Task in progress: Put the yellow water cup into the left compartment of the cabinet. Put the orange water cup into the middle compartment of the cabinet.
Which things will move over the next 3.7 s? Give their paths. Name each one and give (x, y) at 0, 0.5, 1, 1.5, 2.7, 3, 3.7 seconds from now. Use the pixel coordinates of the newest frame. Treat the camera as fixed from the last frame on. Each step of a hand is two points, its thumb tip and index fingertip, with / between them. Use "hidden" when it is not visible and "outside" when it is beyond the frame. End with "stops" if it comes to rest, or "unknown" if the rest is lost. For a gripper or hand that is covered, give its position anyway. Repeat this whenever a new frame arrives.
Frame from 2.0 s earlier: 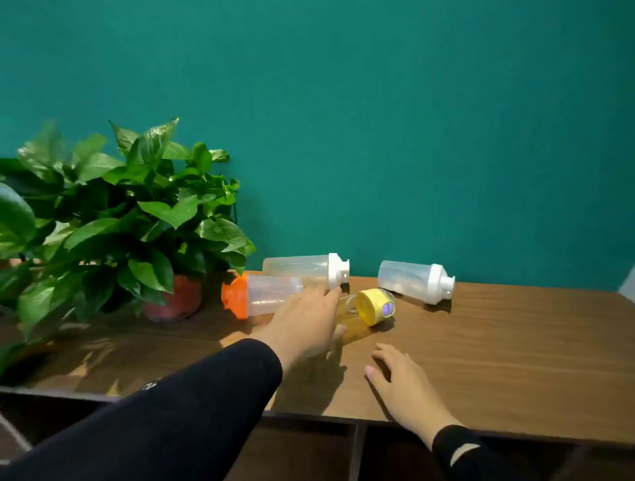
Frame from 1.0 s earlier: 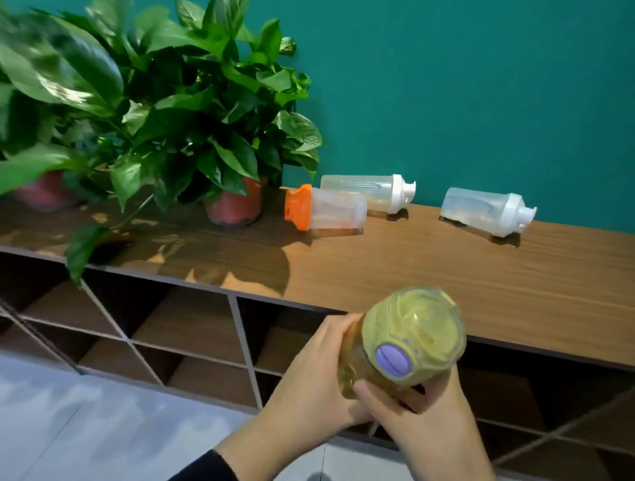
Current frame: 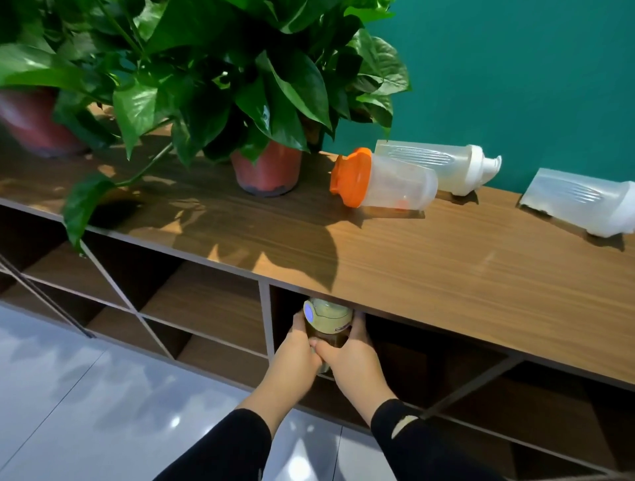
clear shaker cup with orange lid: (383, 181) (383, 181) (390, 179) (398, 195) (407, 375) (400, 360) (409, 360)
left hand: (314, 348)/(307, 317) (332, 351)/(318, 332) (415, 209)/(416, 167) (403, 213)/(407, 174) (437, 406)/(394, 338) (414, 374)/(386, 331) (448, 391)/(466, 387)
right hand: (311, 340)/(352, 300) (360, 360)/(346, 357) (448, 259)/(452, 235) (478, 241)/(477, 226) (392, 417)/(429, 360) (393, 387)/(422, 343) (543, 372)/(515, 375)

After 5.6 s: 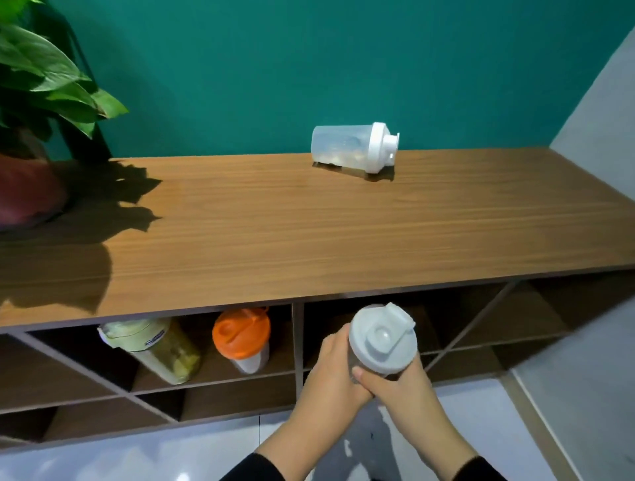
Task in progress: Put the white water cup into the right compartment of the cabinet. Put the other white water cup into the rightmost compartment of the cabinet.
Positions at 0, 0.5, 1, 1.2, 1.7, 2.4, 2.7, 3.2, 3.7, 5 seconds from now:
short clear shaker cup with white lid: (355, 147) (355, 147) (355, 147) (355, 147) (355, 147) (388, 184) (490, 267) (432, 340) (412, 318) (412, 324)

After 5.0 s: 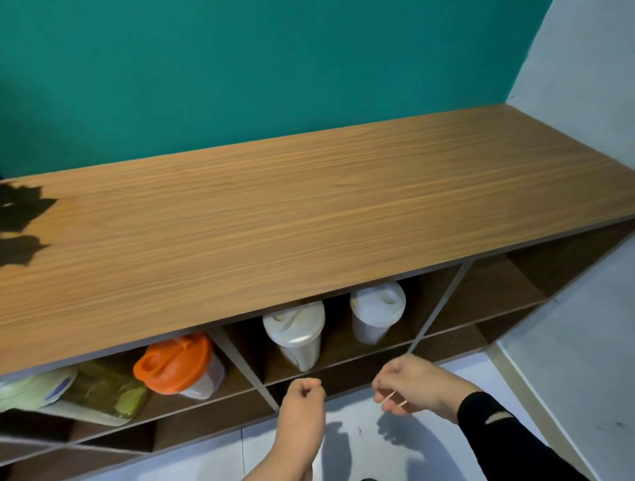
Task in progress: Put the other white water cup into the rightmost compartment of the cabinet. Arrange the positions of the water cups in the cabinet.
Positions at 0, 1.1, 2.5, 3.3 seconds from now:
left hand: (318, 390)/(323, 384) (287, 368)/(280, 342) (129, 442)/(127, 430) (76, 429)/(52, 402)
right hand: (378, 382)/(373, 390) (321, 361)/(319, 358) (184, 409)/(182, 407) (113, 411)/(107, 368)

